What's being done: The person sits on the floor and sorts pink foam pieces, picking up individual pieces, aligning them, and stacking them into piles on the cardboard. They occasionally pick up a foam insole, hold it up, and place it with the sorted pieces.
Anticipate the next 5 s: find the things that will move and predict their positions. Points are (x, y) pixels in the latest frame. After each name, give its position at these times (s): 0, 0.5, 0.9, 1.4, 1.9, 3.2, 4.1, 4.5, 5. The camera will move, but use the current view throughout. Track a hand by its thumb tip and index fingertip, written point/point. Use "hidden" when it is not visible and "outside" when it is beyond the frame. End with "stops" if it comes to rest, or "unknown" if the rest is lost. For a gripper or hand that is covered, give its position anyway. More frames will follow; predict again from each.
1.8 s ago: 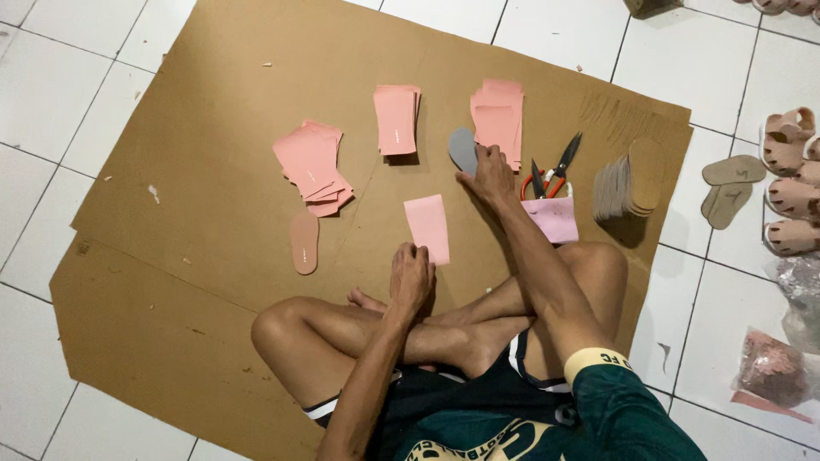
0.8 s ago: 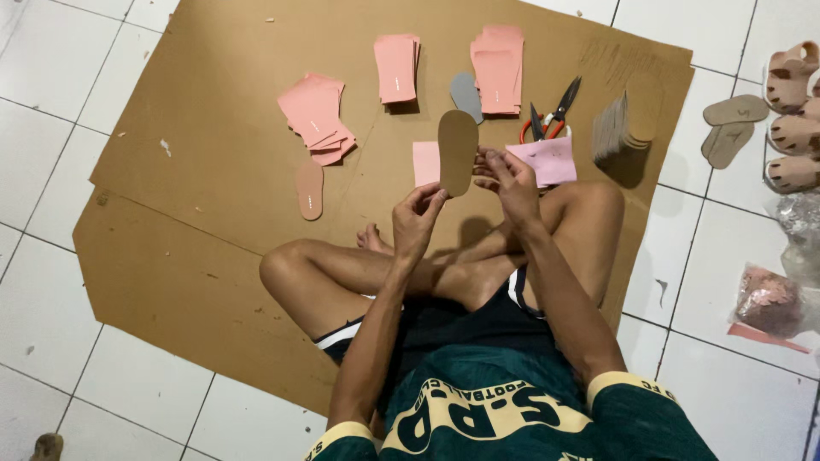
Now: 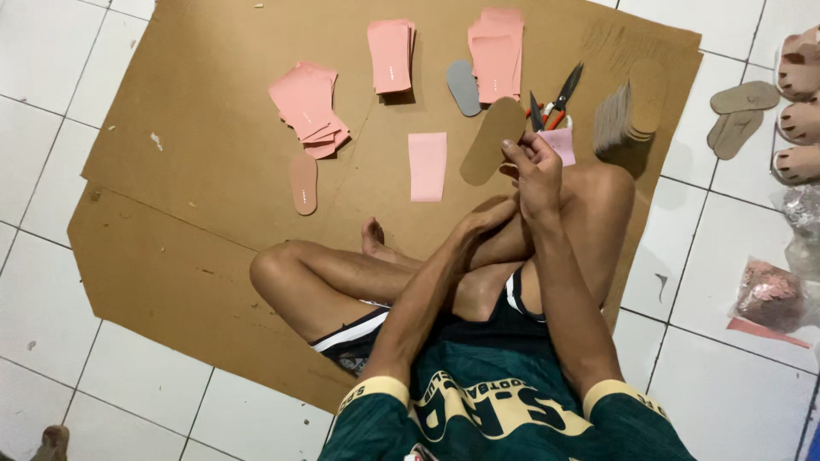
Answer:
brown and grey insole: (491, 141) (483, 148) (476, 204) (431, 159) (410, 161) (404, 167) (402, 180) (408, 163) (403, 154)
scissors with wrapped handles: (536, 113) (536, 113) (536, 113) (517, 141) (509, 156) (507, 197) (516, 220) (544, 197) (515, 152)
left hand: (537, 199)/(530, 194) (442, 175)/(459, 175) (468, 184)/(466, 169) (456, 174)/(446, 162) (436, 168)/(436, 163) (439, 182)/(440, 167) (443, 206)/(436, 186) (441, 185)/(434, 174) (418, 169)/(425, 163)
right hand: (508, 141)/(507, 139) (495, 144)/(494, 135) (498, 171)/(505, 145) (507, 155)/(520, 139) (518, 171)/(528, 161) (484, 241)/(507, 194) (500, 259)/(525, 219) (518, 220)/(534, 200) (500, 171)/(511, 164)

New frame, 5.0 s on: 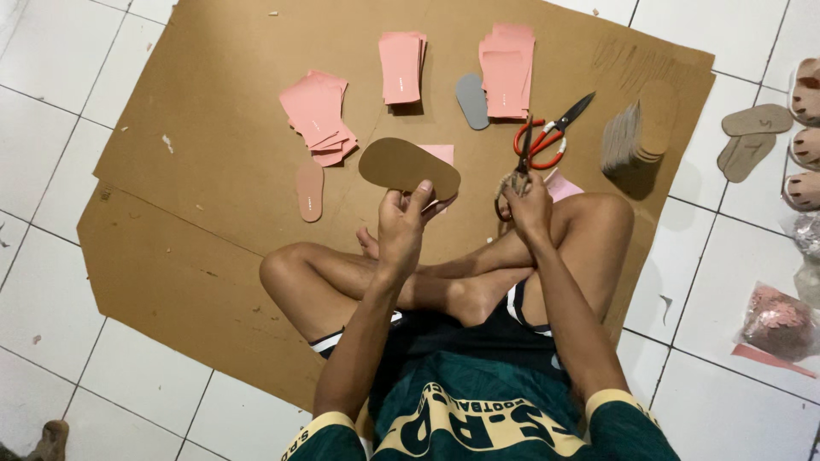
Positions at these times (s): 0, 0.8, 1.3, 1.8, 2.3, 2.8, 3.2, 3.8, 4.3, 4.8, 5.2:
brown and grey insole: (409, 169) (442, 168) (459, 235) (514, 180) (503, 181) (488, 175) (466, 173) (446, 184) stops
pink foam piece: (439, 154) (439, 154) (439, 154) (443, 173) (427, 171) (418, 179) (425, 175) stops
left hand: (423, 184)/(430, 178) (450, 185)/(455, 182) (432, 230)/(428, 223) (430, 200)/(422, 179) (400, 178)/(413, 163) (406, 217)/(404, 200) (422, 235)/(418, 208) (423, 240)/(420, 209) (422, 240)/(419, 209) (422, 240)/(420, 209) (418, 230)/(419, 207)
right hand: (506, 186)/(517, 179) (510, 176)/(532, 165) (471, 214)/(474, 199) (500, 190)/(503, 184) (500, 186)/(503, 186) (495, 177)/(495, 179) (471, 174)/(479, 164) (453, 182)/(466, 167) stops

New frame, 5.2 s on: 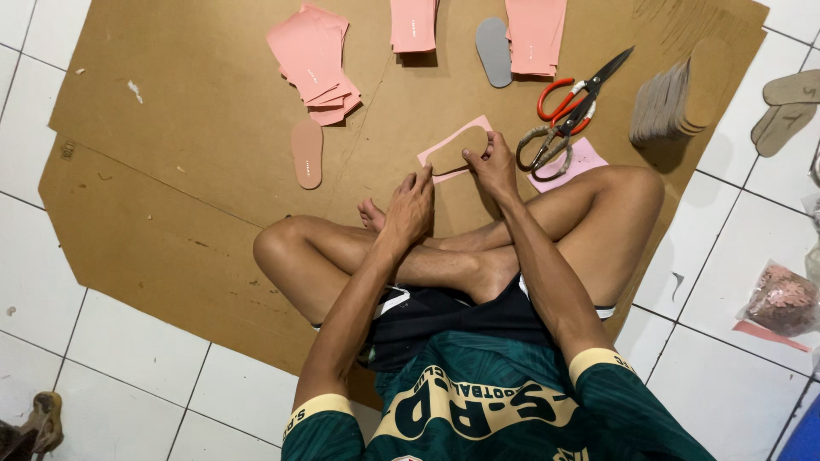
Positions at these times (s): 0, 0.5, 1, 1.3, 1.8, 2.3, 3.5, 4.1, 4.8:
brown and grey insole: (456, 150) (456, 151) (455, 150) (465, 151) (494, 114) (570, 16) outside (512, 23) (531, 138)
pink foam piece: (454, 143) (458, 146) (459, 142) (479, 146) (499, 143) (632, 34) (611, 43) (536, 43) (584, 217)
left hand: (427, 200)/(428, 174) (426, 199)/(428, 176) (438, 196)/(430, 175) (451, 171)/(444, 159) (451, 166)/(457, 154) (474, 84)/(495, 63) (491, 79)/(498, 35) (459, 111)/(449, 63) (527, 168)/(526, 136)
right hand: (465, 152)/(480, 136) (482, 140)/(490, 139) (479, 143)/(490, 146) (503, 140)/(502, 148) (482, 161)/(477, 163) (597, 63)/(585, 58) (574, 81)/(576, 48) (592, 68)/(621, 5) (605, 53)/(599, 23)

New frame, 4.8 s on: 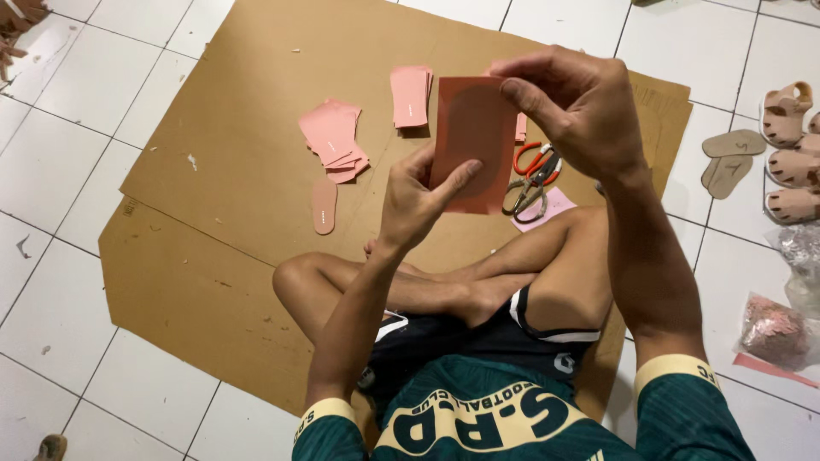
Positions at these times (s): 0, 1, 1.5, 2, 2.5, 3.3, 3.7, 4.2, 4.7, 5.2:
brown and grey insole: (473, 143) (470, 158) (471, 158) (467, 172) (472, 178) (454, 68) (450, 66) (454, 67) hidden hidden
pink foam piece: (474, 145) (469, 161) (471, 162) (467, 175) (472, 178) (455, 73) (449, 73) (452, 73) (442, 129) (431, 187)
left hand: (476, 168)/(475, 150) (464, 172)/(466, 160) (472, 176)/(469, 150) (448, 135)/(453, 131) (400, 137)/(435, 133) (417, 126)/(423, 106) (398, 98)/(409, 73) (401, 96)/(419, 76) (417, 155)/(425, 152) (443, 255)/(438, 224)
right hand: (502, 82)/(496, 66) (495, 106)/(496, 96) (497, 106)/(496, 96) (489, 119)/(491, 108) (483, 130)/(477, 129) (486, 100)/(483, 85) (488, 81)/(487, 65) (495, 78)/(484, 72) (470, 150)/(464, 150) (408, 232)/(415, 201)

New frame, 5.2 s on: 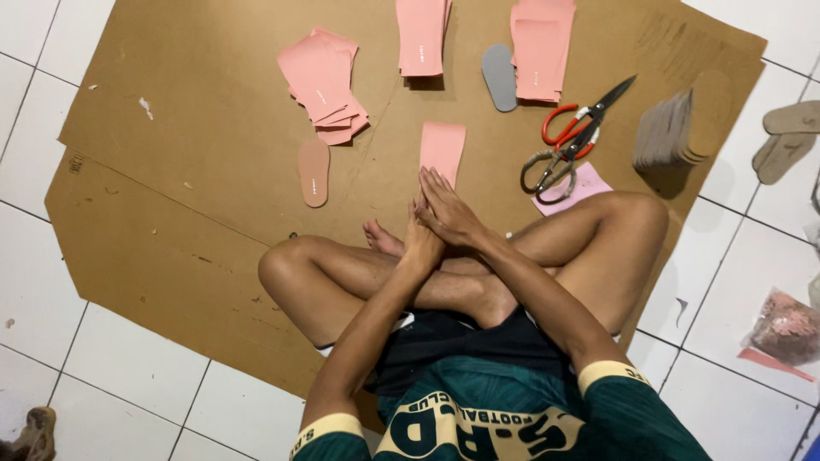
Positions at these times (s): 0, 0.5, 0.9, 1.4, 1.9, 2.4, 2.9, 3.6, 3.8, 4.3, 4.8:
pink foam piece: (442, 154) (444, 145) (438, 159) (442, 156) (454, 152) (444, 157) (451, 150) (446, 159) (459, 156) (449, 182) (458, 181)
left hand: (449, 229)/(446, 195) (456, 246)/(437, 200) (458, 241)/(438, 190) (439, 179)/(418, 149) (443, 201)/(439, 167) (451, 218)/(446, 189) (447, 222)/(453, 185) (462, 223)/(450, 184) (463, 235)/(447, 203) (463, 234)/(451, 187) (457, 215)/(438, 179)
right hand: (415, 211)/(423, 172) (407, 180)/(423, 134) (432, 109)/(441, 89) (472, 162)/(486, 138) (418, 211)/(433, 160) (428, 165)/(460, 125) (424, 199)/(442, 158) (440, 153)/(465, 115) (410, 192)/(415, 146) (421, 137)/(419, 95) (472, 162)/(483, 156)

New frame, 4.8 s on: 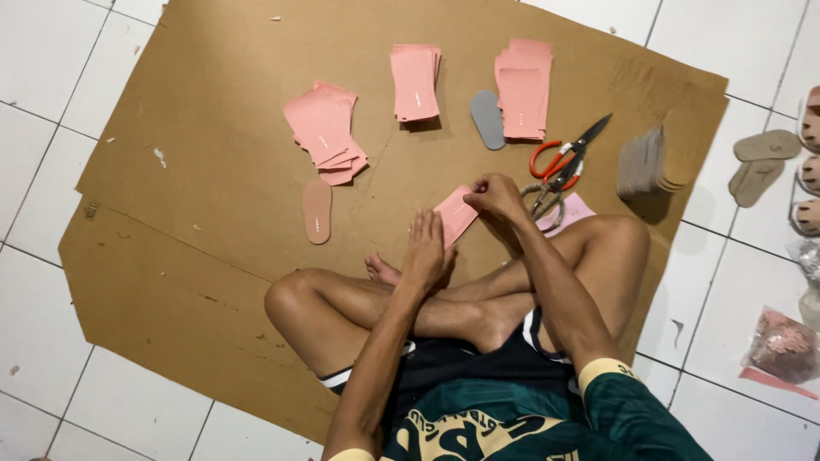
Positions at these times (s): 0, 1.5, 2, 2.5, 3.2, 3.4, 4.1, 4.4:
pink foam piece: (454, 215) (478, 222) (474, 262) (453, 197) (448, 188) (454, 187) (446, 195) (438, 99)
left hand: (455, 247)/(435, 213) (438, 223)/(451, 225) (464, 244)/(462, 252) (456, 251)/(431, 218) (464, 271)/(448, 226) (465, 272)/(451, 232) (470, 258)/(456, 229) (461, 244)/(455, 244)
right hand: (466, 196)/(476, 190) (496, 225)/(490, 219) (494, 216)/(483, 230) (488, 192)/(487, 197) (427, 191)/(454, 155) (429, 210)/(445, 172) (451, 201)/(464, 197) (447, 102)/(451, 99)

